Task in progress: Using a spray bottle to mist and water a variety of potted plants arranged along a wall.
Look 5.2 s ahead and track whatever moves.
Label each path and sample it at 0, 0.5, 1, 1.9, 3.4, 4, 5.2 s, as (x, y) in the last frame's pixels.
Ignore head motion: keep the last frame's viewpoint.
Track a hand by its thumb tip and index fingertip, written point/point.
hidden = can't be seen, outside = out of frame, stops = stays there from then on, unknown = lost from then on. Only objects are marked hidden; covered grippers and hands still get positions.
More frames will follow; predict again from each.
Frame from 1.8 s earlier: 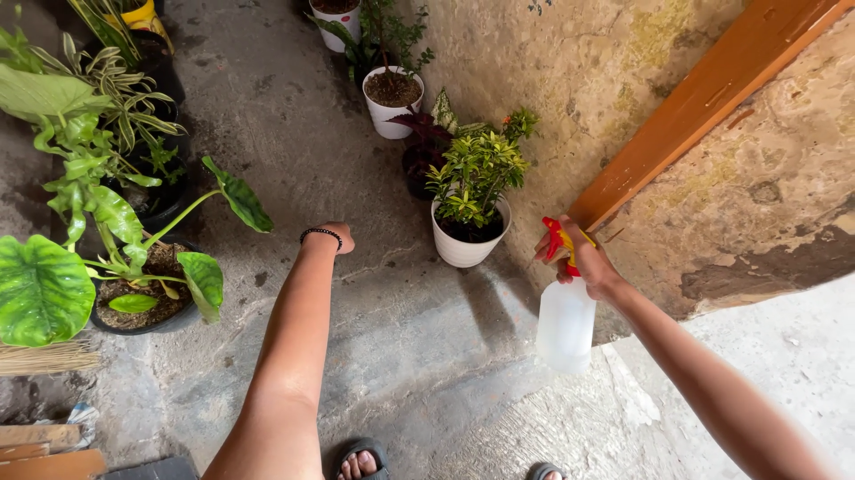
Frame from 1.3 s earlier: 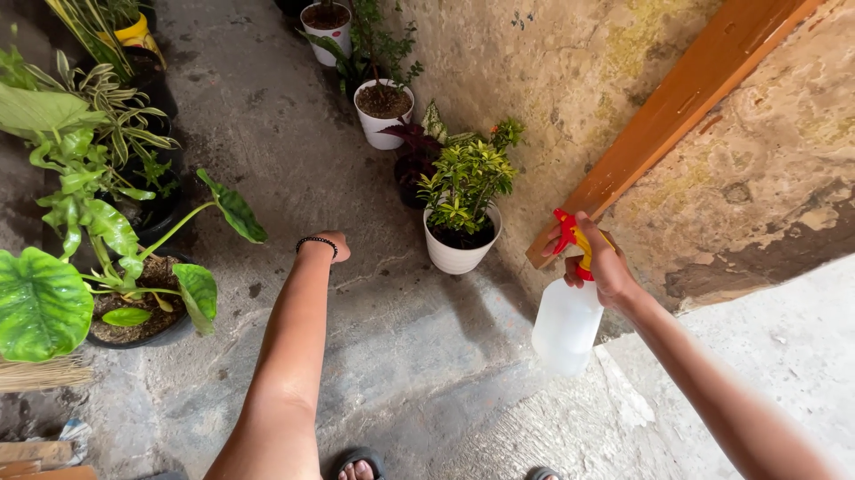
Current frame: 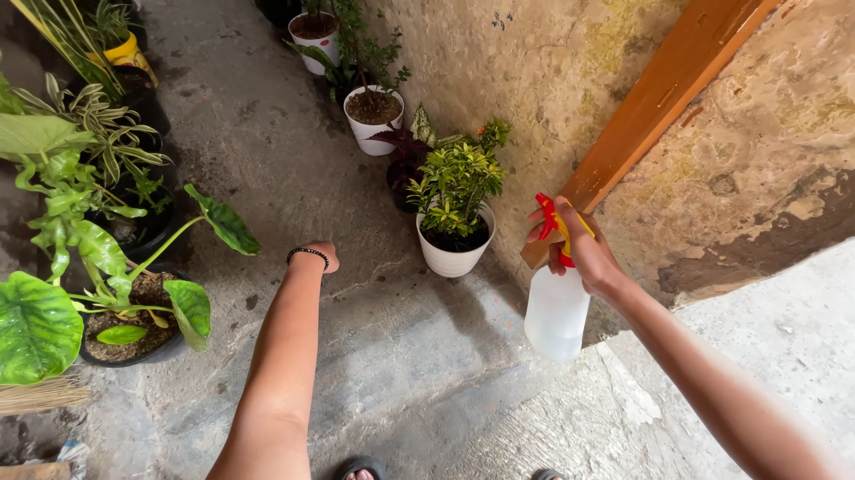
translucent spray bottle with red and yellow nozzle: (558, 295) (555, 300) (540, 278) (528, 276) (536, 253) (532, 251) (533, 262)
right hand: (556, 198)/(532, 217) (548, 200)/(529, 222) (533, 176)/(507, 207) (511, 175)/(494, 212) (547, 155)/(520, 185) (541, 154)/(517, 179) (537, 167)/(519, 199)

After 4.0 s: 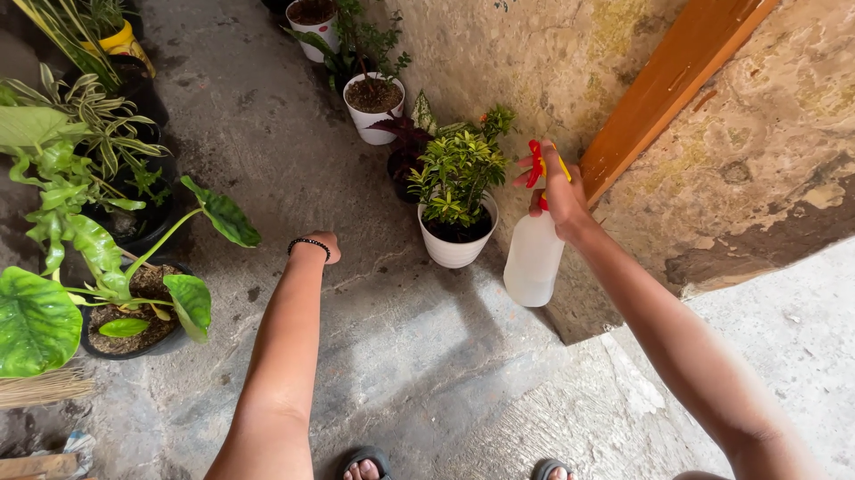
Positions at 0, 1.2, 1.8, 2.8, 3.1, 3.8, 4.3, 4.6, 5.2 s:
translucent spray bottle with red and yellow nozzle: (536, 243) (536, 253) (537, 268) (537, 281) stops
left hand: (325, 250)/(323, 260) (324, 252)/(325, 251) (327, 251)/(324, 260) (513, 304)/(496, 312) outside (565, 467)/outside (569, 470)/(631, 474) outside (519, 347)/(520, 339)
right hand: (545, 142)/(520, 169) (541, 156)/(522, 189) (534, 173)/(515, 201) (527, 186)/(508, 218) (527, 184)/(506, 212) (529, 186)/(508, 213) (530, 189)/(511, 217) stops

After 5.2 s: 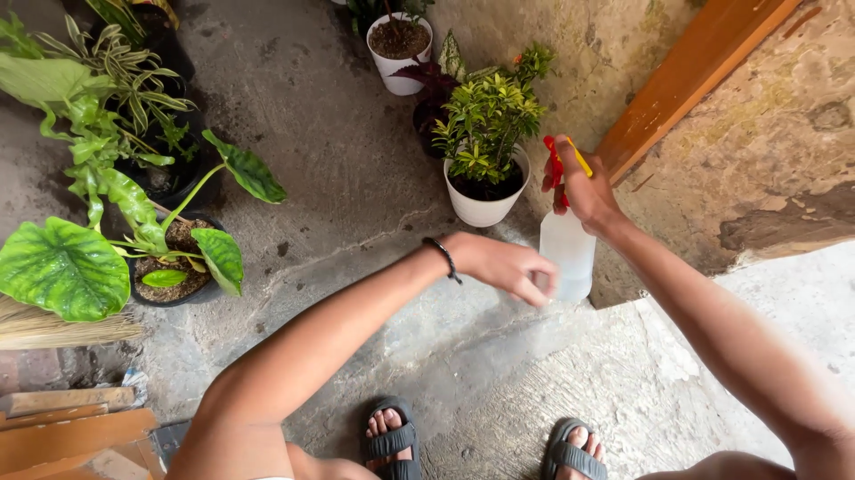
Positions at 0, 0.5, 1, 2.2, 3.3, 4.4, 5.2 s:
translucent spray bottle with red and yellow nozzle: (566, 237) (584, 227) (611, 213) (539, 242) (470, 268) (438, 250) (429, 242)
left hand: (543, 308)/(544, 299) (384, 210)/(380, 211) (345, 218)/(344, 208) (564, 237)/(559, 193) (481, 239)/(481, 229) (449, 217)/(455, 213) (446, 210)/(450, 207)
right hand: (560, 135)/(543, 173) (576, 118)/(547, 149) (590, 83)/(573, 138) (538, 141)/(534, 175) (460, 227)/(495, 231) (423, 273)/(448, 274) (430, 284)/(458, 270)

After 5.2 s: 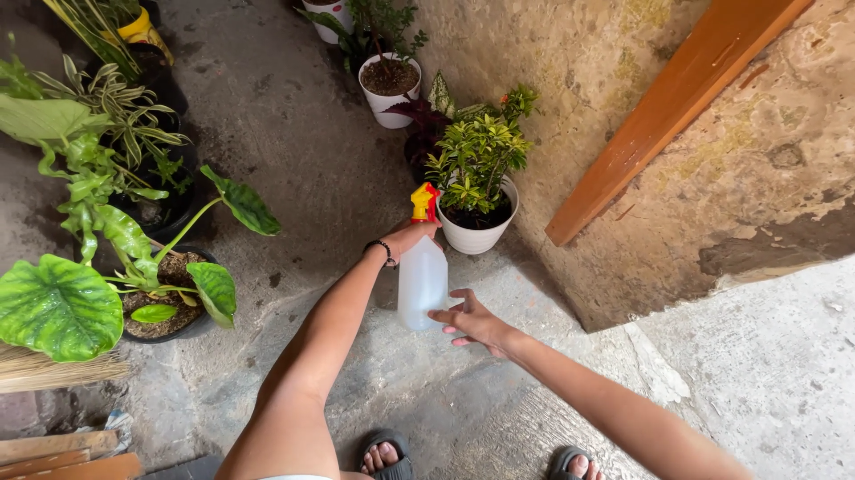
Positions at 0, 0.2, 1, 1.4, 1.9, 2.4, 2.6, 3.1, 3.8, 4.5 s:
translucent spray bottle with red and yellow nozzle: (422, 271) (417, 266) (417, 270) (405, 274) (401, 223) (360, 179) (350, 162) (350, 178) (346, 175) (355, 176)
left hand: (439, 239)/(442, 236) (432, 236)/(438, 234) (435, 232)/(445, 231) (425, 227)/(438, 223) (415, 167)/(430, 163) (365, 137)/(383, 135) (357, 126)/(378, 128) (359, 146)/(379, 151) (364, 142)/(370, 139) (376, 137)/(381, 135)
right hand: (425, 313)/(451, 297) (459, 338)/(467, 316) (532, 350)/(522, 341) (539, 344)/(525, 338) (511, 323)/(494, 316) (476, 312)/(471, 309) (431, 282)/(431, 282) (364, 187)/(375, 202) (333, 183)/(364, 198) (348, 177)/(357, 191)

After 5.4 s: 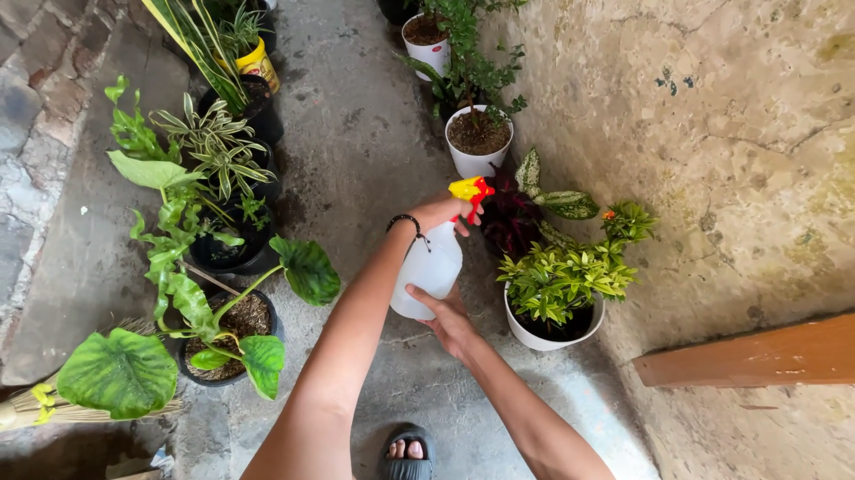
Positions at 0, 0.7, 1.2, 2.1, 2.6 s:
translucent spray bottle with red and yellow nozzle: (430, 260) (446, 261) (432, 256) (408, 255) (404, 257)
left hand: (469, 216)/(478, 210) (506, 218)/(502, 212) (495, 201)/(493, 201) (451, 194)/(450, 195) (452, 191)/(449, 193)
right hand: (402, 279)/(432, 270) (433, 280)/(440, 285) (422, 276)/(430, 288) (396, 274)/(404, 288) (393, 276)/(401, 288)

